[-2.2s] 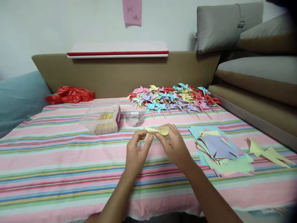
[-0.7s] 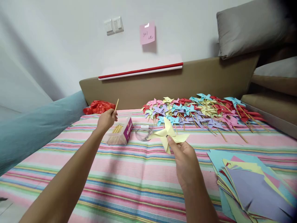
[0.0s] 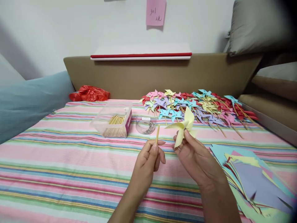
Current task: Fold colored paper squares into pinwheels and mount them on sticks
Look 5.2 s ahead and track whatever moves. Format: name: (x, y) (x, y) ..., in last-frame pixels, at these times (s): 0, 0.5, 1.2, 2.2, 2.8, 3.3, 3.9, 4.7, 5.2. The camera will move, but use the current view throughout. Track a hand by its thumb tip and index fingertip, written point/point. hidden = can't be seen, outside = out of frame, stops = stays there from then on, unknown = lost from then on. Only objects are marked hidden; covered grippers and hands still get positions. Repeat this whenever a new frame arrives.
yellow paper pinwheel: (185, 126) (168, 140) (157, 153) (162, 145) (164, 138) (164, 134) (166, 135) (165, 133) (136, 128)
wooden stick: (157, 137) (157, 140) (156, 144) hidden hidden hidden hidden hidden (142, 144)
left hand: (156, 143)/(164, 143) (158, 149)/(163, 151) (155, 152)/(159, 153) (155, 149)/(158, 148) (155, 146)/(159, 145) (157, 146)/(160, 152) (157, 145)/(160, 151) (159, 146)/(162, 148) (142, 139)/(144, 138)
right hand: (183, 128)/(180, 128) (168, 142)/(163, 135) (165, 153)/(157, 151) (165, 147)/(160, 147) (164, 140)/(158, 135) (165, 137)/(164, 130) (166, 137)/(161, 129) (169, 134)/(171, 124) (147, 152)/(153, 165)

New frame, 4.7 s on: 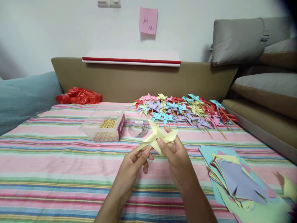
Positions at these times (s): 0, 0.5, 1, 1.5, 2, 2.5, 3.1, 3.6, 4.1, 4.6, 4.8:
yellow paper pinwheel: (157, 137) (129, 132) (175, 108) (163, 113) stops
wooden stick: hidden (134, 148) (172, 123) hidden hidden hidden hidden hidden hidden hidden hidden
purple paper square: (239, 181) (239, 181) (239, 181) (239, 181) (239, 181) (231, 173) (239, 176) (256, 170) (252, 167) (253, 174) (260, 173)
left hand: (151, 149)/(154, 151) (134, 143)/(137, 142) (158, 159)/(160, 163) (145, 176)/(146, 183) (142, 187)/(134, 201) (148, 208)/(134, 218) (150, 205)/(135, 218) (152, 196)/(138, 211) stops
right hand: (160, 137)/(163, 128) (139, 156)/(145, 169) (168, 130)/(166, 138) (162, 129)/(166, 128) (195, 143)/(197, 146) (221, 171)/(225, 164) (226, 171)/(220, 169) (263, 172)/(250, 169) (246, 166)/(242, 164) (260, 171)/(248, 166) (269, 177)/(254, 159)

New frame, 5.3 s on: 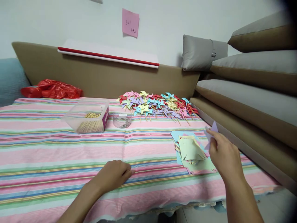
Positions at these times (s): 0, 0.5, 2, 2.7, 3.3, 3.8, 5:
purple paper square: (211, 135) (140, 140) (124, 141) (127, 145) (134, 141) (128, 143) (130, 142)
left hand: (133, 169)/(125, 181) (135, 144)/(139, 140) (130, 143)/(129, 142) (133, 149)/(130, 147) (136, 150)/(133, 142) (131, 143)/(130, 148) (134, 143)/(132, 146)
right hand: (212, 139)/(205, 130) (145, 143)/(143, 132) (133, 144)/(133, 148) (138, 143)/(134, 143) (138, 139)/(138, 136) (135, 141)/(136, 136) (135, 144)/(137, 146)

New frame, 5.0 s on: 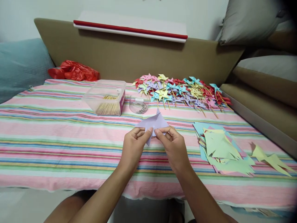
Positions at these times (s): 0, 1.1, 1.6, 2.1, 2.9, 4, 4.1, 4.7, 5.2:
purple paper square: (154, 127) (155, 131) (156, 138) (157, 127) (141, 126) (150, 128) (150, 128) (149, 127) (154, 134)
left hand: (155, 128)/(152, 132) (153, 131)/(149, 137) (156, 139)/(152, 131) (155, 133)/(153, 131) (139, 123)/(140, 126) (150, 129)/(151, 131) (151, 129)/(151, 131) (150, 128)/(148, 133) (155, 136)/(148, 145)
right hand: (156, 130)/(157, 132) (163, 128)/(160, 129) (155, 139)/(152, 138) (156, 128)/(154, 126) (155, 134)/(164, 120) (154, 130)/(154, 134) (154, 130)/(155, 135) (152, 131)/(160, 128) (155, 137)/(153, 136)

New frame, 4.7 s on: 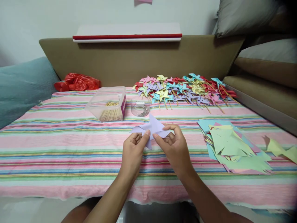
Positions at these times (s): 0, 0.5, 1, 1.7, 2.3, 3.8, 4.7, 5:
purple paper square: (151, 130) (157, 136) (159, 131) (152, 132) (143, 131) (152, 133) (150, 121) (165, 138)
left hand: (152, 131)/(150, 136) (158, 139)/(151, 148) (160, 137)/(157, 133) (153, 132)/(154, 134) (143, 128)/(144, 131) (155, 133)/(155, 137) (152, 119)/(146, 132) (158, 142)/(159, 151)
right hand: (155, 134)/(163, 129) (158, 139)/(156, 139) (161, 130)/(159, 129) (154, 132)/(151, 131) (152, 140)/(150, 140) (158, 135)/(157, 136) (172, 122)/(173, 118) (158, 109)/(159, 110)

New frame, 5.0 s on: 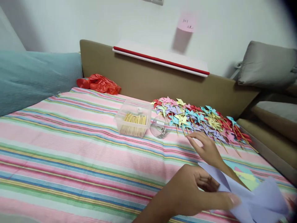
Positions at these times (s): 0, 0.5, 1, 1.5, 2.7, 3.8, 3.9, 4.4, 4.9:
purple paper square: (248, 199) (217, 167) (221, 170) (217, 168) (211, 162) (193, 150) (196, 152) (198, 154) (207, 164)
small metal pin: hidden hidden hidden hidden hidden (204, 175) (204, 175) (202, 176) (215, 171)
left hand: (246, 205)/(229, 208) (218, 180)/(220, 176) (216, 171)/(226, 176) (215, 165)/(223, 171) (208, 156)/(208, 163) (197, 151)/(189, 157) (200, 152)/(191, 159) (202, 154)/(194, 163) (208, 165)/(203, 174)
right hand: (189, 138)/(187, 138) (161, 131)/(161, 129) (161, 131)/(161, 128) (160, 131)/(160, 127) (167, 126)/(167, 128) (207, 180)/(202, 168) (206, 179)/(201, 170) (207, 178)/(202, 178) (220, 173)/(217, 174)

